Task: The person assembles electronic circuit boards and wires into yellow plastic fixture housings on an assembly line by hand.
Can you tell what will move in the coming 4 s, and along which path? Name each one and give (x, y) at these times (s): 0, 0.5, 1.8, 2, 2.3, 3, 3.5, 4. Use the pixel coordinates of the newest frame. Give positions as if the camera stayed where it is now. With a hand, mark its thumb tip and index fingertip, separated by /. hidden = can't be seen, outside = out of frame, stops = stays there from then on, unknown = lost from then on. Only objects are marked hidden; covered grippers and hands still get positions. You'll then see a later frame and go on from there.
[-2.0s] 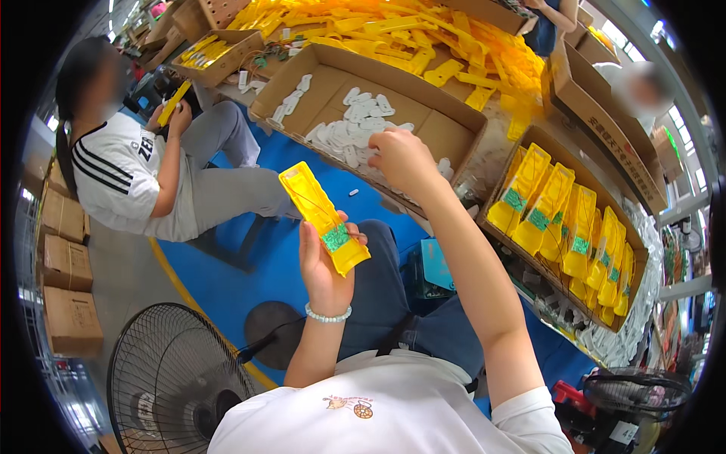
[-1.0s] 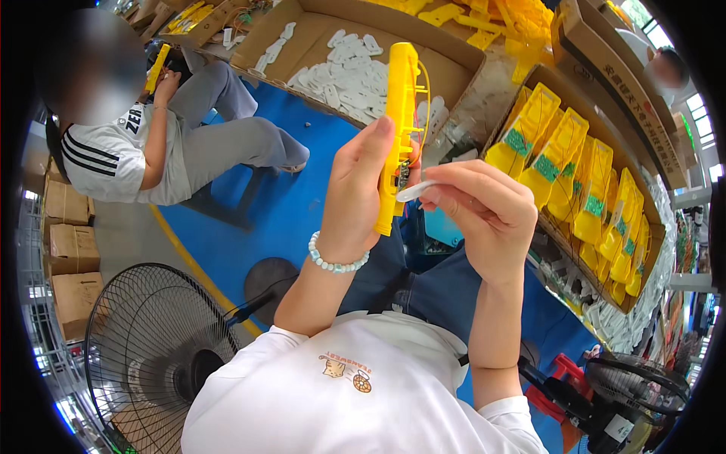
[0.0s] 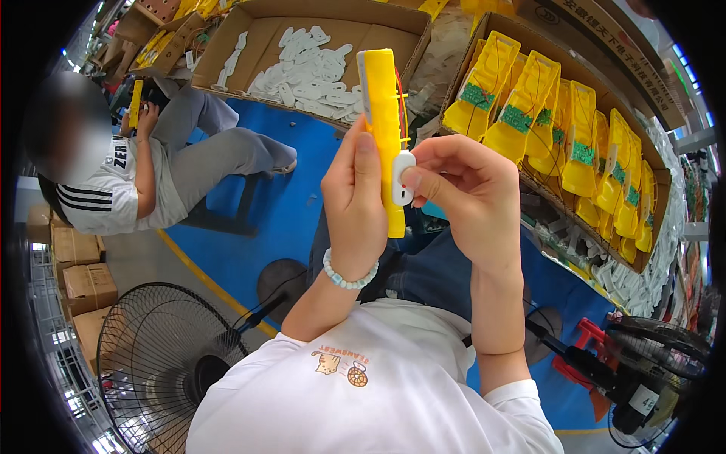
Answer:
yellow plastic housing with circuit board: (385, 141) (366, 138) (570, 123) (575, 114) stops
white oval port cover: (403, 178) (371, 170) hidden hidden hidden hidden hidden hidden
yellow plastic housing: hidden hidden hidden hidden hidden outside (407, 142) (361, 134)
left hand: (359, 136)/(387, 122) (336, 127)/(381, 105) (423, 193)/(439, 177) (416, 188)/(428, 174) (392, 181)/(402, 172) (341, 124)/(340, 95) (425, 184)/(423, 147) (382, 163)/(375, 137)
right hand: (408, 174)/(410, 157) (402, 173)/(410, 149) (558, 173)/(591, 152) (577, 143)/(596, 125) (452, 1)/(449, 0) outside outside (591, 3)/outside

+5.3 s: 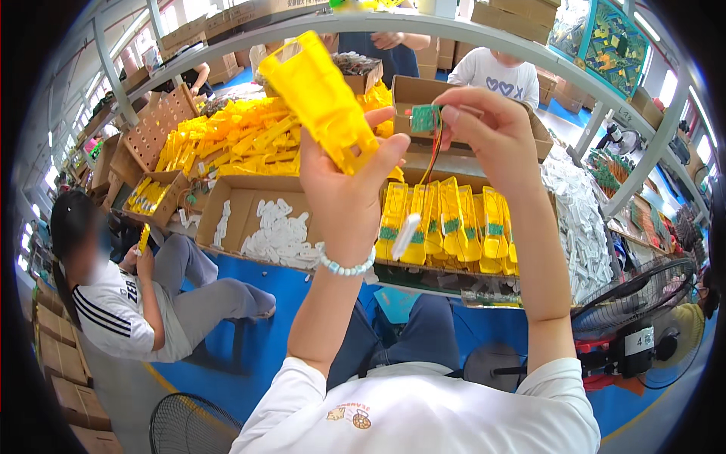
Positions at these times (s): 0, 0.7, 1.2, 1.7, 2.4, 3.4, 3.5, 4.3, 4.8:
yellow plastic housing: (323, 108) (358, 203) (376, 224) (379, 230) (387, 228) (398, 228) (396, 233) (348, 228) (384, 269)
green circuit board with wired battery: (425, 118) (387, 246) (385, 261) (383, 268) (390, 268) (398, 267) (395, 271) (363, 251) (381, 296)
left hand: (401, 135)/(349, 102) (333, 216)/(354, 191) (366, 258)/(361, 214) (364, 268)/(360, 223) (369, 265)/(368, 225) (382, 267)/(382, 226) (379, 268)/(378, 229) (341, 238)/(338, 211) (374, 288)/(371, 262)
right hand: (447, 115)/(435, 101) (409, 243)/(404, 232) (399, 258)/(400, 247) (398, 266)/(402, 254) (404, 266)/(400, 241) (414, 264)/(417, 251) (412, 266)/(415, 253) (420, 263)/(422, 256) (408, 253)/(402, 233)

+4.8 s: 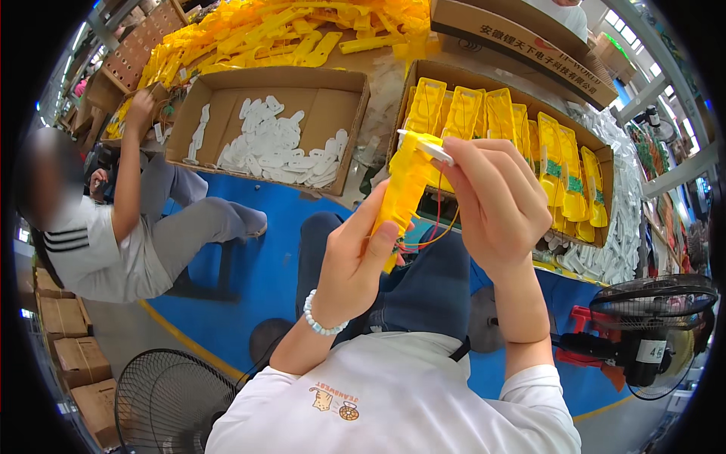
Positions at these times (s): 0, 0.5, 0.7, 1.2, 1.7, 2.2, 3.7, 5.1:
yellow plastic housing: (404, 195) (403, 243) (393, 227) (311, 235) (240, 240) (279, 173) (345, 171) (587, 179)
green circuit board with wired battery: (397, 238) (376, 303) (374, 273) (305, 269) (240, 263) (272, 206) hidden hidden
white oval port cover: hidden hidden hidden hidden hidden (319, 177) (353, 212) hidden
left hand: (387, 223)/(384, 181) (356, 262)/(400, 228) (357, 244)/(374, 216) (273, 252)/(289, 222) (208, 257)/(223, 230) (230, 189)/(246, 161) (330, 189)/(335, 158) (382, 224)/(394, 210)
right hand: (449, 175)/(449, 141) (405, 178)/(397, 164) (384, 205)/(373, 194) (292, 219)/(287, 197) (267, 137)/(265, 132) (335, 173)/(323, 162) (356, 200)/(358, 189) (600, 178)/(605, 185)

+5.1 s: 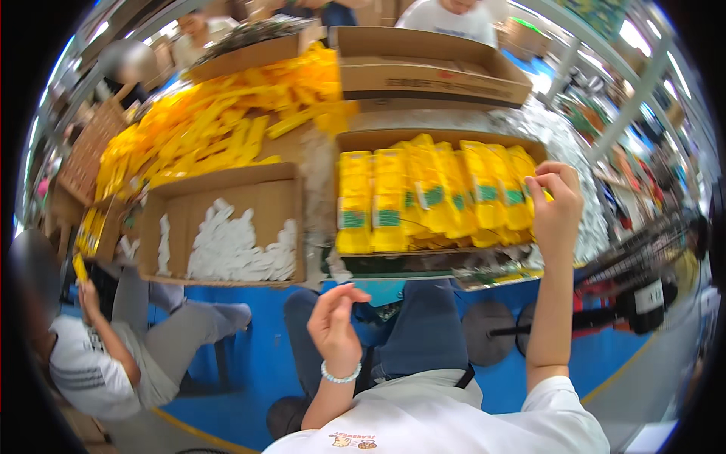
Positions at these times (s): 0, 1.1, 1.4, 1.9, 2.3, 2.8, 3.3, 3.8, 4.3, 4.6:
yellow plastic housing: hidden (262, 135) (284, 286) (265, 302) (248, 285) (253, 276) (268, 272) (180, 134) (165, 194) (273, 207)
green circuit board with wired battery: hidden hidden hidden hidden hidden (391, 26) outside (353, 16) (331, 158) (337, 282)
left hand: (343, 301)/(350, 285) (281, 316)/(282, 301) (269, 290)/(262, 244) (289, 317)/(278, 274) (264, 296)/(252, 256) (274, 287)/(257, 246) (291, 282)/(273, 240) (291, 126)/(214, 97) (301, 172)/(210, 146) (211, 229)/(270, 181)
right hand: (531, 181)/(538, 185) (298, 116)/(267, 106) (290, 253)/(264, 254) (386, 57)/(379, 53) (407, 78)/(405, 73) (392, 26)/(389, 21) outside (370, 12)/(360, 5) (367, 147)/(353, 130) (369, 260)/(359, 248)

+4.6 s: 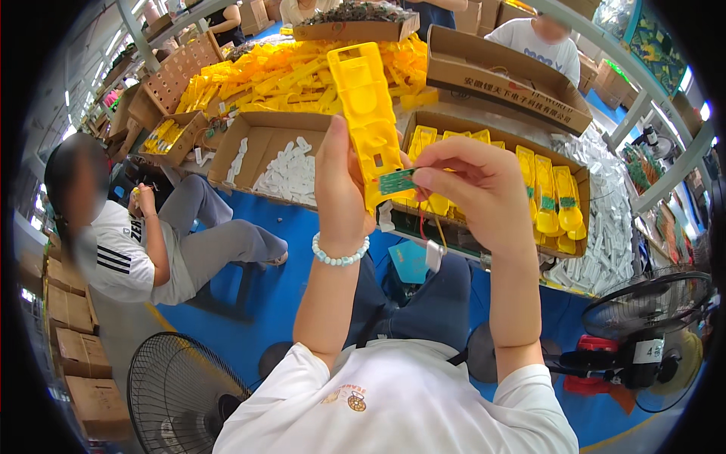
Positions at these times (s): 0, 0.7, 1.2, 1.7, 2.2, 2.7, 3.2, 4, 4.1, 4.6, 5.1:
yellow plastic housing: (370, 125) (397, 152) (388, 159) (394, 166) (399, 154) (406, 160) (396, 165) (394, 172) (397, 172) (406, 172) (383, 152)
green circuit board with wired battery: (397, 182) (404, 196) (394, 207) (396, 213) (407, 204) (409, 206) (403, 211) (402, 216) (404, 215) (408, 216) (389, 189)
left hand: (324, 122)/(372, 110) (386, 194)/(374, 140) (373, 205)/(362, 153) (376, 209)/(365, 156) (392, 202)/(378, 148) (390, 203)/(375, 150) (378, 207)/(369, 156) (380, 213)/(369, 163) (381, 214)/(374, 167) (387, 212)/(383, 164) (365, 185)/(359, 132)
right hand: (423, 173)/(419, 164) (420, 192)/(421, 182) (412, 201)/(415, 186) (415, 210)/(414, 182) (424, 204)/(429, 182) (426, 203)/(426, 193) (420, 205)/(422, 193) (418, 212)/(420, 203) (419, 211)/(421, 202) (423, 214)/(424, 208) (407, 253)/(408, 230)

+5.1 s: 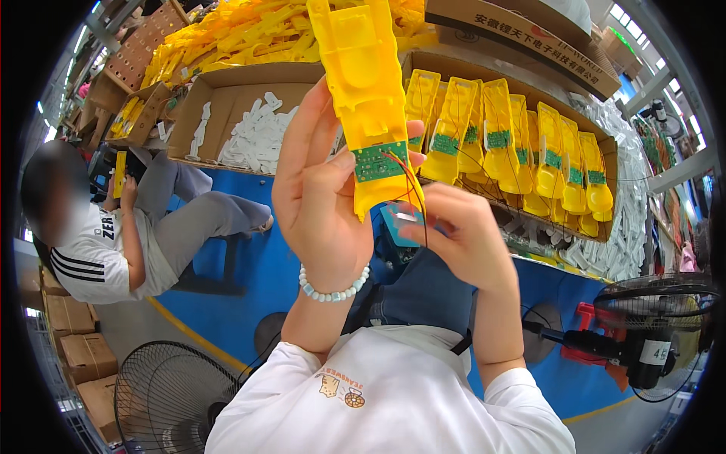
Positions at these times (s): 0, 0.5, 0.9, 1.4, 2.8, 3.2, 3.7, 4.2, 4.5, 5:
yellow plastic housing: (369, 104) (390, 165) (390, 194) (395, 210) (239, 210) (236, 173) (304, 165) (341, 165) stops
green circuit board with wired battery: (380, 161) (391, 218) (382, 250) (388, 264) (252, 224) (254, 192) (320, 195) hidden hidden hidden
white oval port cover: hidden hidden hidden hidden (261, 113) (279, 152) (328, 202) (353, 193) (360, 197) (359, 203)
left hand: (341, 158)/(330, 76) (372, 175)/(373, 121) (361, 213)/(378, 154) (369, 229)/(384, 184) (221, 220)/(237, 196) (216, 183)/(231, 153) (280, 166)/(293, 130) (318, 165)/(325, 133) (321, 173)/(321, 140) (336, 173)/(346, 145)
right hand: (406, 240)/(408, 209) (485, 166)/(492, 154) (441, 154)/(430, 113) (403, 174)/(392, 166) (271, 105)/(272, 101) (291, 145)/(284, 141) (345, 196)/(330, 180) (360, 183)/(359, 167) (363, 190)/(365, 178) (357, 184)/(354, 174)

